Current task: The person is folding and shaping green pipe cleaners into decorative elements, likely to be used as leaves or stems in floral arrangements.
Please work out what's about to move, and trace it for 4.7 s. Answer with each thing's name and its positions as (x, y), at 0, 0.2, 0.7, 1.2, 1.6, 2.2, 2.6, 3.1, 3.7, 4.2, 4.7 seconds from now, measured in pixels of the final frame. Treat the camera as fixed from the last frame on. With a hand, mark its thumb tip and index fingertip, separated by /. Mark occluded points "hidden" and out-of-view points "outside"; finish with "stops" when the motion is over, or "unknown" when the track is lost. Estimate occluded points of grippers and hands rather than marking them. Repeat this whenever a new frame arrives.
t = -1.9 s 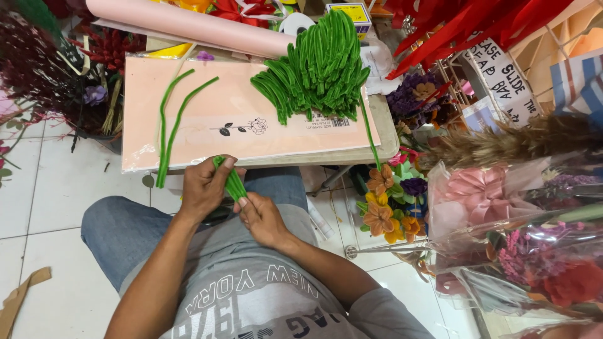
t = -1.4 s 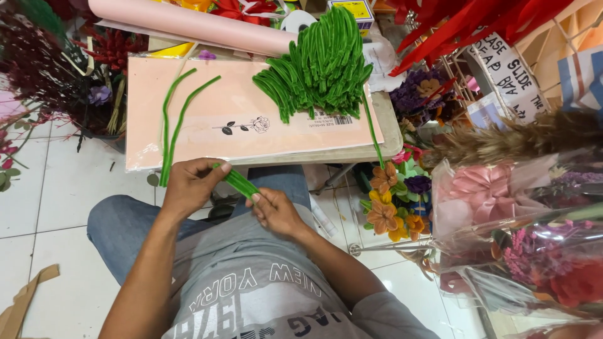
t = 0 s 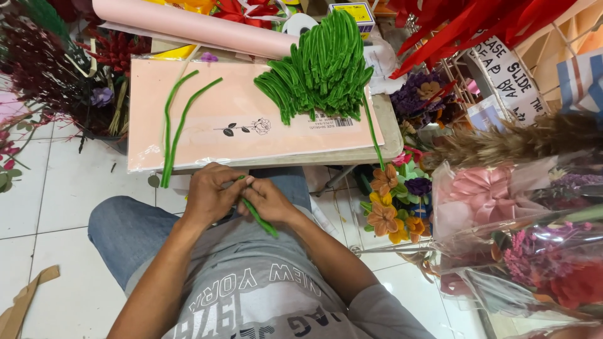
folded green pipe cleaner leaf: (253, 209) (249, 200) (240, 182) (240, 185) (243, 181) (235, 176) (233, 181) (236, 163) (237, 163) (233, 181) (237, 177)
left hand: (249, 179)/(248, 179) (239, 172)/(238, 172) (248, 179)/(252, 195) (235, 161)/(244, 165) (255, 182)/(256, 171) (251, 184)/(254, 167) (226, 152)/(237, 153) (256, 173)/(256, 172) (254, 175)/(259, 184) (225, 148)/(232, 167) (229, 157)/(238, 179)
right hand: (243, 188)/(237, 202) (242, 188)/(235, 203) (244, 194)/(238, 208) (242, 195)/(237, 211) (246, 191)/(240, 208) (243, 195)/(237, 210) (243, 198)/(236, 214) (255, 185)/(256, 187) (248, 184)/(244, 199) (243, 202)/(237, 219) (247, 197)/(238, 212)

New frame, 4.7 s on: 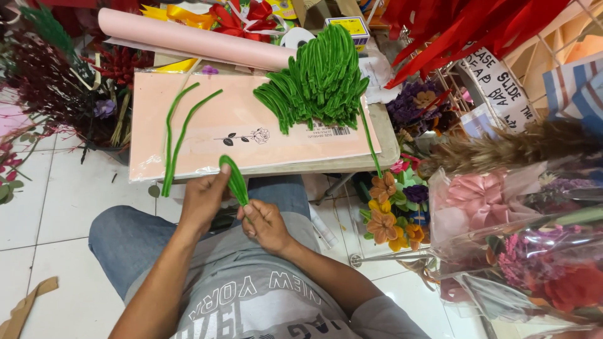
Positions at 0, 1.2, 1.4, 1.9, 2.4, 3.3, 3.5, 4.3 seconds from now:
folded green pipe cleaner leaf: (237, 185) (233, 192) (239, 194) (249, 199) (259, 204) (251, 161) (236, 169) (237, 183)
left hand: (230, 166)/(238, 187) (218, 160)/(222, 177) (236, 186)/(236, 180) (256, 216)/(262, 214) (248, 206)/(249, 209) (233, 187)/(234, 184) (243, 191)/(252, 189) (244, 188)/(248, 190)
right hand: (247, 205)/(238, 219) (240, 216)/(234, 228) (249, 208)/(245, 222) (258, 212)/(261, 228) (270, 202)/(263, 198) (258, 189)/(250, 192) (247, 199)/(239, 204) (243, 202)/(237, 213)

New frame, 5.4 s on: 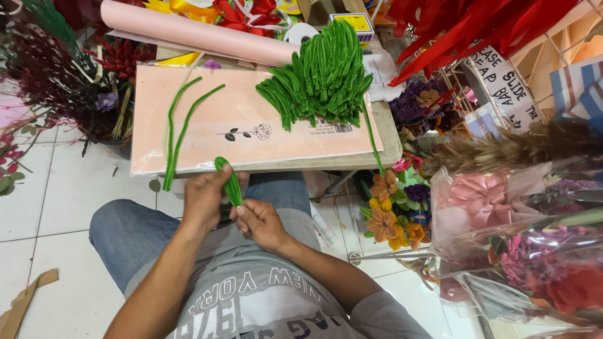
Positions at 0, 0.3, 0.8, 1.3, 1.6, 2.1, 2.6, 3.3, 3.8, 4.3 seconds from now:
folded green pipe cleaner leaf: (233, 188) (237, 181) (236, 183) (229, 186) (244, 186) (253, 198) (263, 210) (236, 207) (240, 191) (238, 189)
left hand: (235, 165)/(241, 174) (227, 153)/(240, 171) (245, 190)/(246, 200) (218, 148)/(234, 166) (238, 183)/(242, 172) (261, 213)/(267, 209) (259, 211)/(265, 211) (242, 191)/(248, 194) (241, 190)/(243, 188) (237, 189)/(241, 187)
right hand: (238, 206)/(232, 219) (245, 201)/(237, 213) (237, 208)/(237, 222) (237, 212)/(230, 226) (250, 203)/(246, 214) (263, 211)/(264, 226) (267, 207)/(269, 223) (265, 193)/(262, 189) (245, 206)/(245, 203) (248, 194)/(248, 196)

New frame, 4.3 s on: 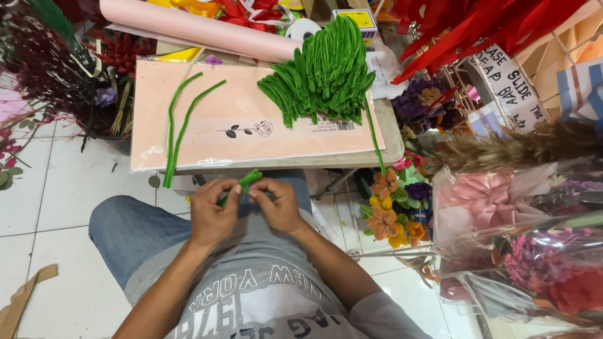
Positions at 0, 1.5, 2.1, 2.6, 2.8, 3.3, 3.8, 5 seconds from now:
folded green pipe cleaner leaf: (239, 186) (226, 223) (254, 194) (251, 163) (252, 168) (266, 192) (260, 191) (265, 199)
left hand: (238, 186)/(242, 185) (240, 203)/(248, 205) (250, 196)/(251, 189) (253, 187)/(261, 185) (253, 189)/(261, 190) (263, 211)/(266, 201) (264, 197)/(264, 195) (262, 199)/(270, 203)
right hand: (249, 192)/(249, 194) (242, 202)/(242, 197) (259, 200)/(258, 200) (248, 203)/(253, 194) (248, 206)/(247, 208) (268, 169)/(256, 165) (265, 171)/(252, 172) (269, 168)/(257, 168)

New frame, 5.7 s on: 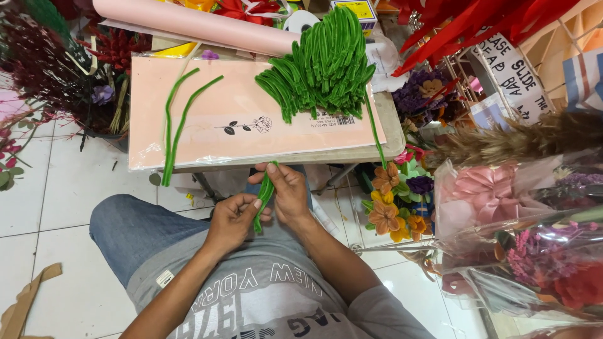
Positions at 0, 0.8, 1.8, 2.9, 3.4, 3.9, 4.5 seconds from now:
folded green pipe cleaner leaf: (265, 194) (257, 202) (258, 191) (267, 198) (261, 198) (254, 195) (241, 186)
left hand: (262, 201)/(267, 200) (259, 189)/(265, 190) (259, 199)/(263, 196) (263, 218)/(271, 212) (241, 178)/(246, 180) (247, 174)/(249, 175) (231, 160)/(231, 169)
right hand: (271, 165)/(258, 164) (256, 168)/(247, 174) (251, 180)/(245, 176) (271, 168)/(260, 173) (253, 184)/(245, 191) (248, 191)/(245, 203) (245, 195)/(238, 206)

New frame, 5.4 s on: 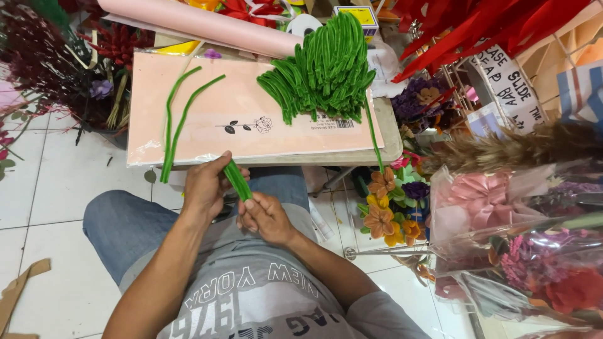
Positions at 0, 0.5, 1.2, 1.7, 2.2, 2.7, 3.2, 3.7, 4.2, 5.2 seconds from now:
folded green pipe cleaner leaf: (238, 183) (247, 173) (238, 169) (245, 171) (240, 173) (263, 104) hidden hidden hidden hidden
pair of long green pipe cleaners: (176, 118) (176, 118) (176, 118) (176, 118) (176, 118) (176, 118) (176, 118) (178, 115) (171, 101) (177, 104)
left hand: (231, 152)/(234, 167) (238, 166)/(240, 176) (253, 182)/(252, 191) (242, 172)/(243, 177) (244, 185)/(244, 190) (255, 185)/(250, 177) (257, 195)/(261, 193) (177, 146)/(164, 134) (170, 127)/(167, 126) (188, 140)/(181, 138)
right hand: (247, 199)/(238, 212) (244, 201)/(234, 204) (245, 201)/(240, 211) (249, 198)/(239, 205) (245, 203)/(243, 215) (283, 137)/(277, 138) (296, 126)/(304, 121) (294, 135)/(295, 133) (293, 136)/(294, 135) (239, 201)/(234, 201)

